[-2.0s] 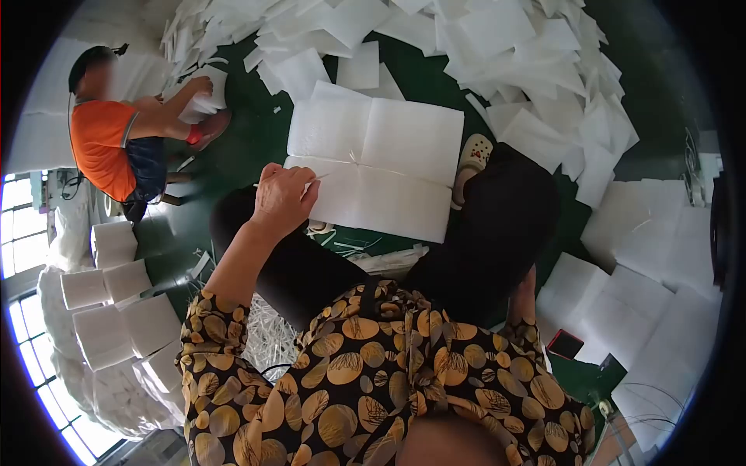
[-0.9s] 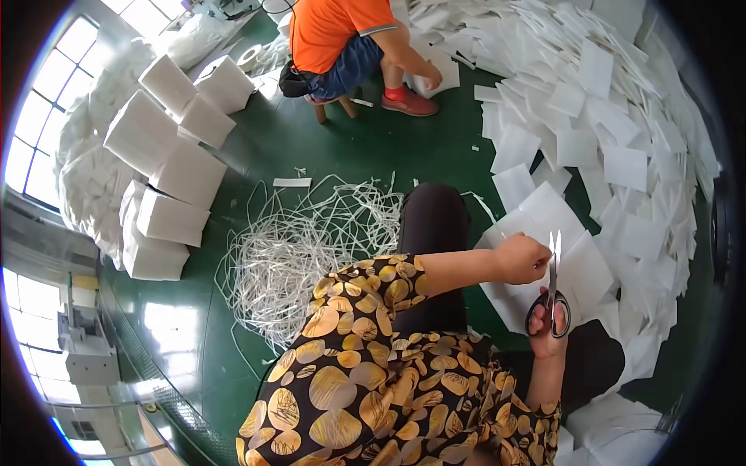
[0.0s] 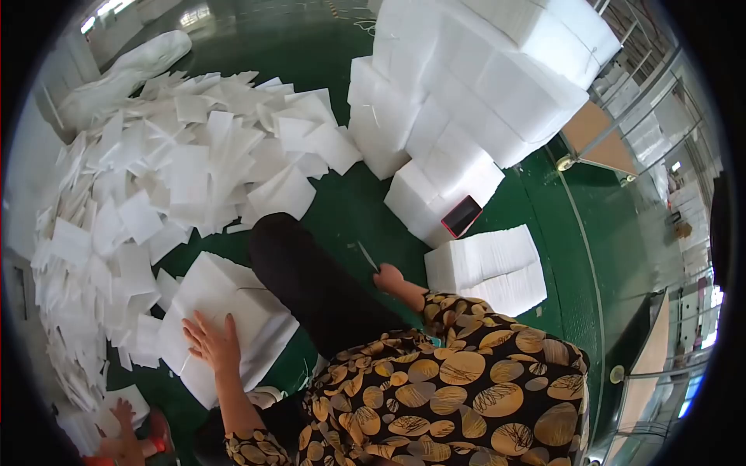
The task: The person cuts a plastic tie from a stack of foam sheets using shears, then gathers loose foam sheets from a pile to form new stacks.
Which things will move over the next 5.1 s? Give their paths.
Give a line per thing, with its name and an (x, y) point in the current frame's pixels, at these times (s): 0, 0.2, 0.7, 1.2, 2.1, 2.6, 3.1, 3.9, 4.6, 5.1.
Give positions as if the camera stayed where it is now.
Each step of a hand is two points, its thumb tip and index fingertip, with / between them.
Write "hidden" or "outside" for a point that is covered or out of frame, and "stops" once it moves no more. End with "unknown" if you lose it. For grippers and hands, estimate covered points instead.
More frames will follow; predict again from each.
tied bundle of white foam sheets: (227, 326) (223, 334) (222, 367) (208, 359) (246, 340) (243, 336) (244, 336) (249, 336) (235, 320) (219, 323)
black-handled shears: (371, 261) (383, 284) hidden hidden hidden hidden hidden hidden hidden hidden
left hand: (226, 321)/(192, 313) (197, 344)/(175, 335) (176, 405)/(168, 400) (161, 408)/(169, 408) (205, 381)/(212, 382) (255, 343)/(233, 334) (233, 354)/(206, 353) (201, 385)/(217, 384) (192, 365)/(212, 368) (180, 393)/(192, 371)
right hand: (374, 275)/(378, 274) (392, 300)/(395, 299) (393, 292)/(396, 291) (255, 208)/(256, 206) (223, 279)/(229, 264) (256, 339)/(234, 326) (244, 315)/(224, 297) (236, 261)/(247, 251) (221, 250)/(237, 255) (217, 233)/(224, 255)

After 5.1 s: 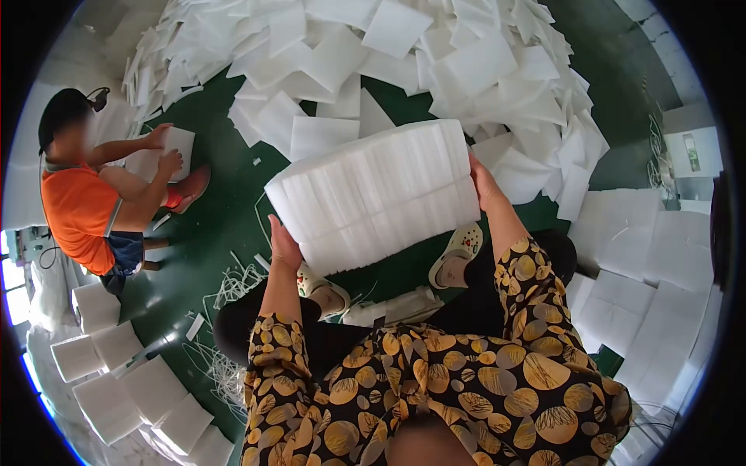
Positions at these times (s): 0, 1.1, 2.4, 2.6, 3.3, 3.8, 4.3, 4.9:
tied bundle of white foam sheets: (375, 198) (355, 218) (368, 217) (378, 218) (393, 235) (384, 236) (493, 212) (611, 348)
left hand: (268, 211)/(299, 200) (335, 248)/(290, 242) (338, 247)/(295, 228) (336, 246)/(300, 231) (340, 264)/(302, 242) (304, 248)/(327, 243) (254, 213)/(292, 185) (604, 225)/(591, 208)
right hand: (471, 148)/(450, 164) (344, 220)/(330, 216) (235, 453)/(195, 424) outside (446, 249)/(470, 203) (452, 200)/(452, 204) (605, 272)/(595, 225) (593, 411)/(592, 385)

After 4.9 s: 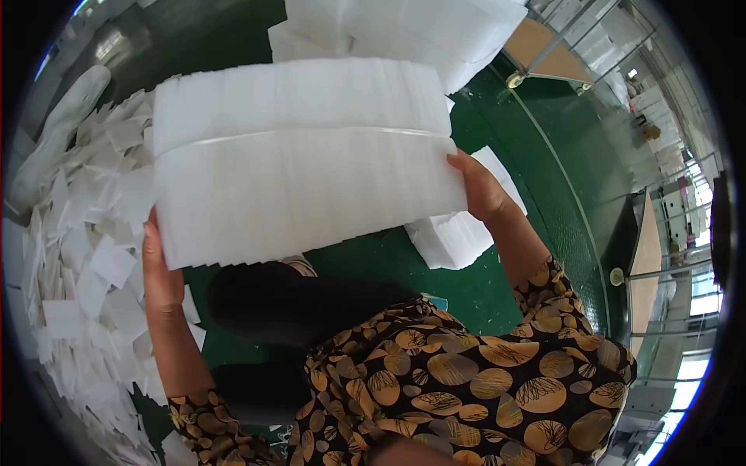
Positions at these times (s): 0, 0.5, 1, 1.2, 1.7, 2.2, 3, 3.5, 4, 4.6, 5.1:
tied bundle of white foam sheets: (305, 157) (463, 188) (509, 207) (500, 204) (490, 202) (490, 202) (497, 199) (518, 194) (502, 189) (493, 191) (493, 191)
left hand: (136, 225)/(164, 197) (376, 224)/(368, 194) (459, 201)/(442, 195) (459, 208)/(450, 201) (377, 251)/(383, 239) (305, 297)/(315, 275) (471, 257)/(447, 232) (498, 238)/(473, 216) (471, 228)/(454, 217) (235, 409)/(226, 399) (347, 406)/(353, 401)
right hand: (453, 150)/(425, 147) (574, 153)/(547, 162) (571, 127)/(562, 137) (550, 123)/(552, 132) (452, 175)/(447, 166) (465, 310)/(467, 314) (568, 202)/(549, 196) (593, 136)/(584, 136) (545, 127)/(548, 122) (366, 224)/(357, 214) (368, 214)/(370, 213)

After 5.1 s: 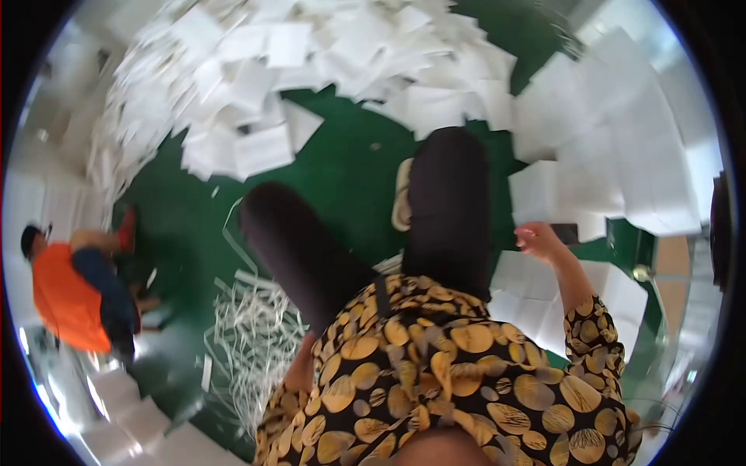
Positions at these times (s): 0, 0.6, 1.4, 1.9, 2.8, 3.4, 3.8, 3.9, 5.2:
tangle of white plastic ties: (256, 344) (256, 344) (260, 383) (272, 376) (262, 291) (223, 250) stops
left hand: (313, 331)/(321, 334) (336, 298)/(342, 306) (297, 367)/(299, 378) (304, 362)/(288, 358) (313, 333)/(311, 329) (271, 264)/(273, 267) (260, 222)/(260, 227) (256, 187)/(252, 191) (263, 143)/(267, 144)
right hand: (517, 235)/(515, 236) (417, 212)/(419, 214) (366, 211)/(369, 210) (370, 200)/(374, 199) (416, 196)/(418, 196) (468, 263)/(465, 264) (499, 194)/(499, 192) (495, 106)/(491, 110) (293, 106)/(298, 110)

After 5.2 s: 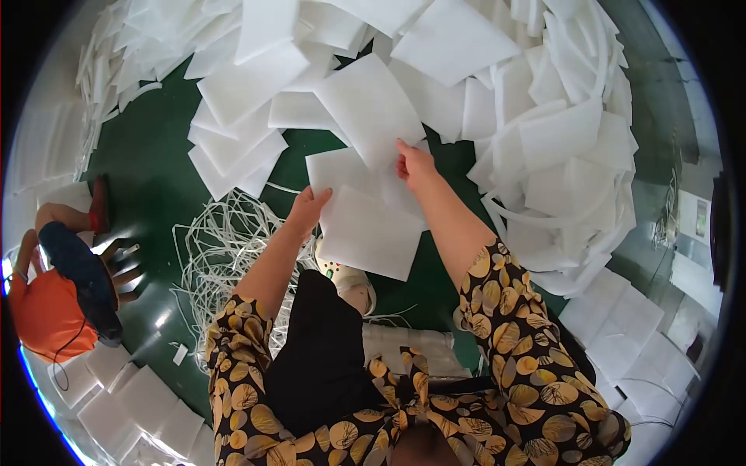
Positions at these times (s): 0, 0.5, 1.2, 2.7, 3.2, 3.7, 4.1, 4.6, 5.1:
small stack of white foam sheets: (367, 221) (372, 209) (388, 199) (403, 236) (391, 260) (372, 259) stops
bunch of white foam sheets: hidden hidden hidden hidden (248, 103) (248, 103) (245, 95) (251, 65) (284, 92)
white foam sheet: (368, 107) (411, 212) (396, 194) hidden hidden hidden hidden hidden hidden
left hand: (330, 190)/(334, 187) (344, 194)/(344, 185) (373, 229)/(362, 191) (378, 241)/(372, 232) (389, 270)/(377, 255) (258, 157)/(279, 178) (213, 122)/(224, 123) (233, 82)/(235, 84) (264, 137)/(262, 116)
right hand: (397, 144)/(400, 154) (435, 245)/(422, 245) (422, 177)/(413, 180) (438, 231)/(432, 226) (402, 255)/(402, 237) (403, 253)/(402, 244) (421, 247)/(417, 245) (429, 257)/(423, 254) (461, 290)/(471, 268)

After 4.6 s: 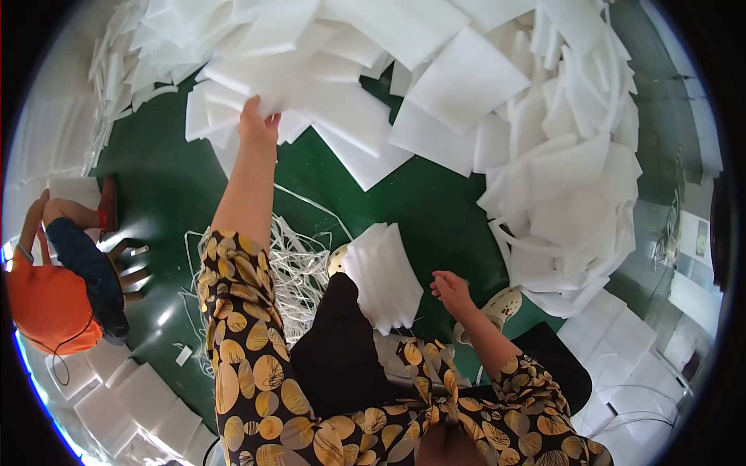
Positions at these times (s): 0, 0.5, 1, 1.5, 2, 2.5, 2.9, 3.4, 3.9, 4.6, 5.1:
small stack of white foam sheets: (382, 277) (382, 277) (382, 277) (382, 277) (382, 277) (382, 277) (382, 277) (382, 277) (394, 275) (411, 301) (416, 290)
bunch of white foam sheets: (274, 82) (318, 128) (476, 322) (459, 326) (463, 322) (448, 313) (447, 301) (460, 289) (465, 288) (427, 299) (443, 294)
left hand: (256, 97)/(256, 98) (298, 171)/(293, 147) (479, 350)/(460, 321) (451, 335)/(442, 310) (436, 327)/(442, 304) (438, 314)/(423, 300) (437, 316)/(432, 300) (420, 285)/(407, 272) (401, 270)/(358, 255) (410, 306)/(383, 295) (436, 313)/(439, 294)
right hand: (437, 278)/(432, 274) (467, 312)/(477, 293) (452, 364)/(491, 319) (474, 335)/(473, 317) (466, 334)/(472, 316) (454, 332)/(463, 311) (447, 319)/(464, 297) (450, 299)/(480, 276) (458, 301)/(488, 276) (427, 300)/(433, 273) (447, 241)/(455, 227)

